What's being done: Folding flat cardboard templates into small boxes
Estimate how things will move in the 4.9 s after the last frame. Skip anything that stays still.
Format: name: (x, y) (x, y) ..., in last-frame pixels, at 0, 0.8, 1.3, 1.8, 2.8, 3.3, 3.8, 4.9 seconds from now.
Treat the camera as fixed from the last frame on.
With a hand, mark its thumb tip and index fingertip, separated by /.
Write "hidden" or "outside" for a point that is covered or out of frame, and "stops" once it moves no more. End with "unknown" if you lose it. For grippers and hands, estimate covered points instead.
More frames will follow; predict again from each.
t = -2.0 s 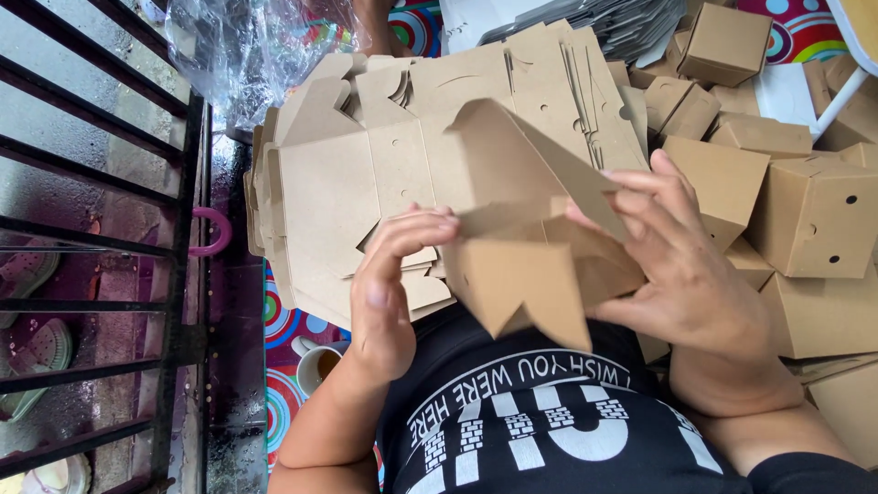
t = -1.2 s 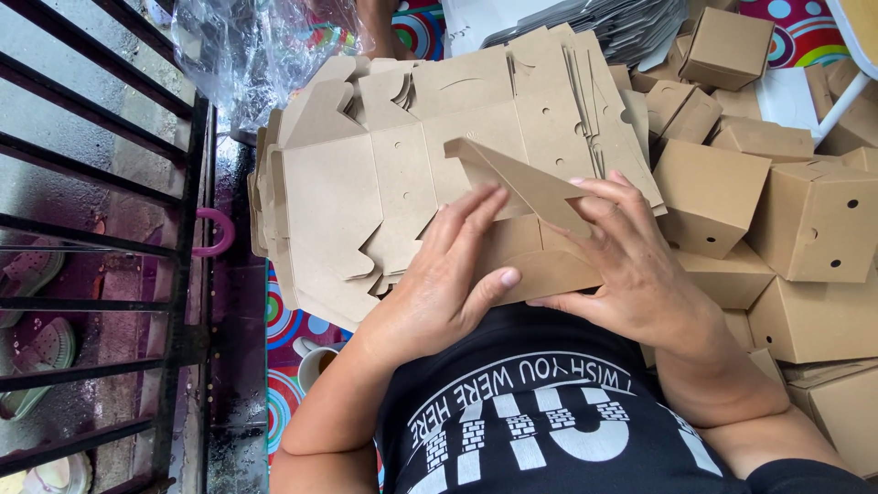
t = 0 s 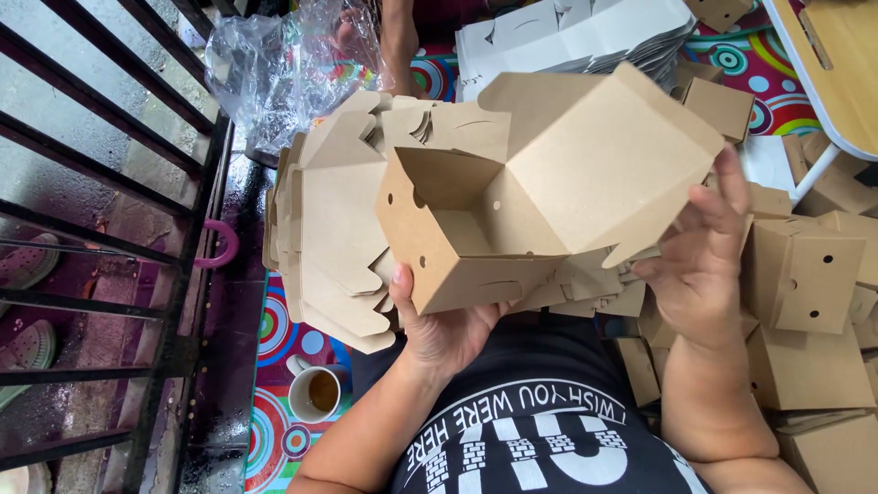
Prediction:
brown cardboard box: (501, 220) (484, 234) (523, 262) (513, 277) (524, 286) (529, 293) (516, 290) (513, 242)
left hand: (400, 270)/(465, 226) (449, 276)/(516, 240) (541, 349)/(437, 252) (533, 343)/(450, 255) (534, 346)/(462, 268) (541, 361)/(465, 281) (527, 373)/(426, 242) (502, 310)/(423, 227)
right hand: (639, 263)/(698, 199) (533, 291)/(569, 242) (627, 311)/(603, 221) (571, 261)/(546, 259) (576, 282)/(548, 280) (590, 286)/(551, 290) (624, 370)/(604, 241) (508, 318)/(557, 219)

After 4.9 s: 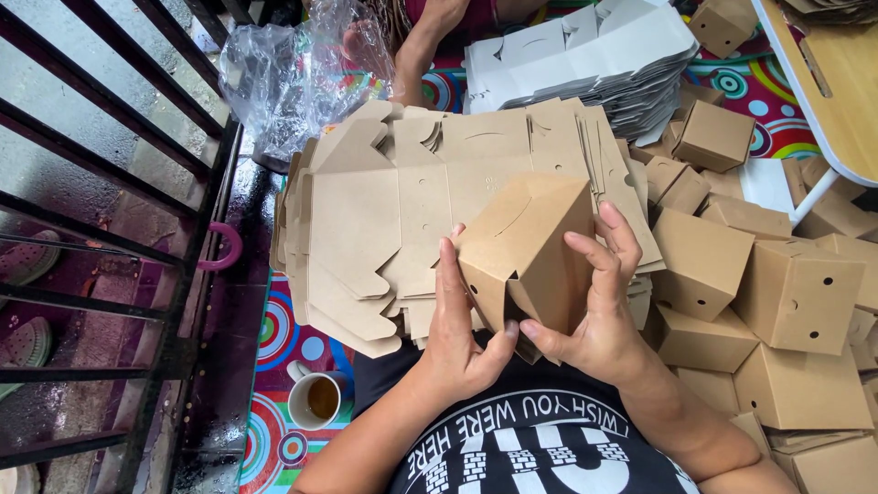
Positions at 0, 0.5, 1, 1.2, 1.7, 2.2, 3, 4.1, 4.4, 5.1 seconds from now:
brown cardboard box: (525, 254) (515, 265) (538, 256) (532, 252) (536, 250) (548, 246) (546, 248) hidden hidden hidden
left hand: (513, 322)/(437, 237) (537, 353)/(443, 247) (506, 325)/(470, 243) (500, 314)/(466, 240) (496, 317)/(463, 246) (500, 297)/(463, 233) (510, 308)/(466, 231) (527, 331)/(517, 269) (520, 335)/(511, 274) (508, 300)/(506, 250)
right hand: (518, 329)/(570, 233) (533, 321)/(557, 242) (550, 294)/(608, 202) (527, 313)/(580, 225) (508, 349)/(561, 239) (515, 332)/(563, 257) (559, 298)/(561, 278) (589, 259)/(615, 201) (586, 251)/(611, 206) (575, 263)/(600, 221)

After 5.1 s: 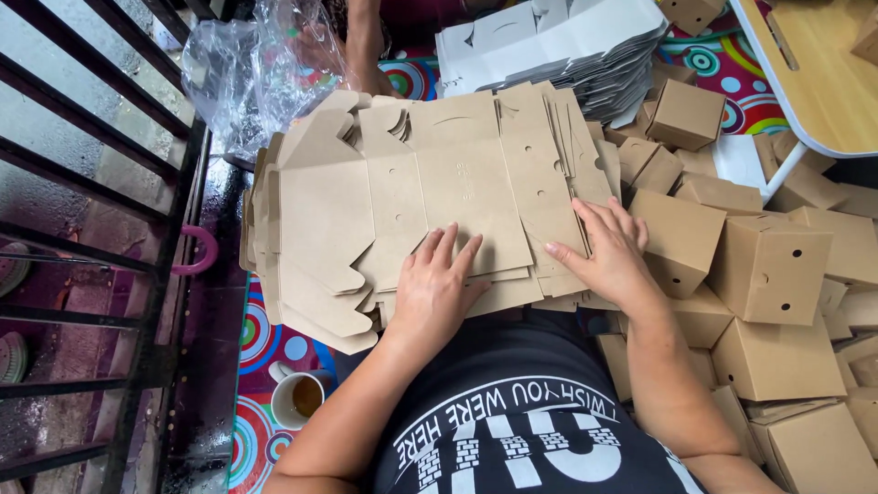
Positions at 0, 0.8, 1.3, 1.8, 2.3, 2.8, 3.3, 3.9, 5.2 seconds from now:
brown cardboard box template: (432, 203) (432, 203) (432, 203) (432, 203) (435, 215) (436, 231) (438, 232) (435, 232) (452, 225)
left hand: (483, 289)/(478, 239) (482, 295)/(466, 242) (488, 313)/(477, 259) (474, 296)/(472, 255) (489, 309)/(468, 283) (490, 331)/(459, 298) (495, 342)/(462, 304) (494, 341)/(462, 303) (443, 269)/(444, 271)
right hand: (548, 248)/(572, 205) (558, 242)/(573, 219) (555, 249)/(564, 253) (558, 247)/(572, 212) (562, 225)/(570, 205) (562, 216)/(564, 195) (574, 183)/(586, 159) (551, 195)/(582, 143) (606, 184)/(606, 151)

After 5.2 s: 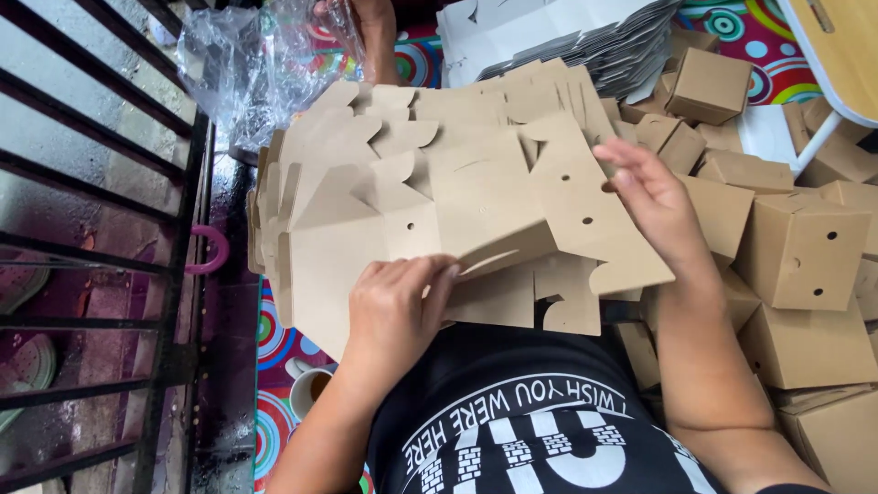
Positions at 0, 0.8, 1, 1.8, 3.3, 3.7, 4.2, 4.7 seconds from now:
brown cardboard box template: (460, 226) (454, 219) (452, 219) (469, 221) (490, 210) (490, 209) (518, 304) (506, 287)
left hand: (452, 271)/(454, 273) (463, 255)/(465, 246) (471, 260)/(470, 255) (463, 316)/(448, 286) (528, 270)/(523, 234) (503, 300)/(469, 277) (447, 290)/(483, 265) (509, 315)/(522, 273)
right hand: (623, 171)/(622, 136) (549, 234)/(556, 222) (537, 246)/(535, 237) (587, 236)/(587, 230) (558, 243)/(558, 239) (566, 290)/(562, 277) (636, 309)/(643, 244) (561, 349)/(539, 291)

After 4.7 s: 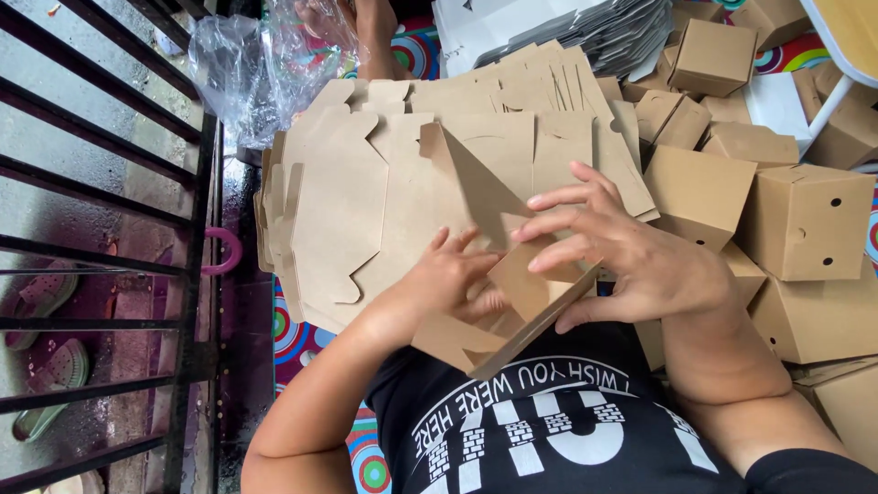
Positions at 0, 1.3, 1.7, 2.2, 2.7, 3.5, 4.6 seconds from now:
brown cardboard box template: (501, 274) (505, 280) (514, 260) (517, 243) (508, 249) (506, 223) (492, 236)
left hand: (508, 302)/(520, 260) (508, 287)/(472, 301) (445, 310)/(448, 330) (398, 311)/(411, 296) (474, 282)/(438, 249) (423, 294)/(369, 242) (512, 332)/(388, 267)
right hand: (558, 333)/(532, 276) (542, 337)/(519, 267) (556, 349)/(534, 244) (541, 332)/(551, 215) (524, 337)/(528, 231) (528, 339)/(543, 242) (541, 292)/(526, 252)

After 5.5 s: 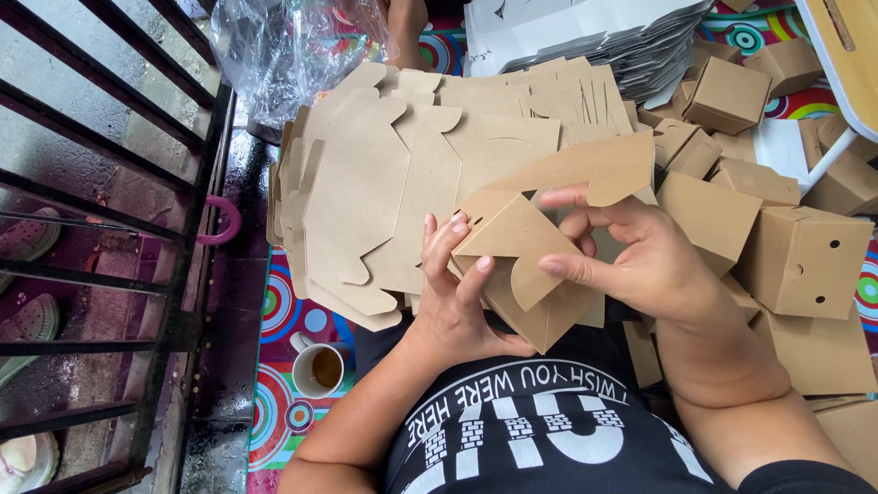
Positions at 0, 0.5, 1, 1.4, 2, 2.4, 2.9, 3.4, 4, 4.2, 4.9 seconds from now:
brown cardboard box template: (535, 247) (538, 245) (538, 244) (521, 239) (493, 225) (495, 244) (492, 253) (489, 255) (504, 255) (505, 223) (498, 262)
left hand: (546, 332)/(492, 258) (548, 338)/(494, 254) (547, 348)/(480, 268) (558, 323)/(459, 277) (529, 300)/(415, 254) (478, 272)/(456, 217) (480, 280)/(434, 233) (473, 272)/(435, 243) (482, 295)/(484, 256) (533, 345)/(429, 270) (523, 361)/(406, 249)
right hand: (547, 268)/(545, 199) (565, 217)/(564, 197) (561, 233)/(559, 205) (538, 244)/(543, 206) (512, 328)/(517, 202) (518, 325)/(512, 242) (531, 338)/(516, 230) (531, 335)/(520, 242) (525, 336)/(515, 250) (507, 313)/(539, 225) (533, 358)/(538, 264)

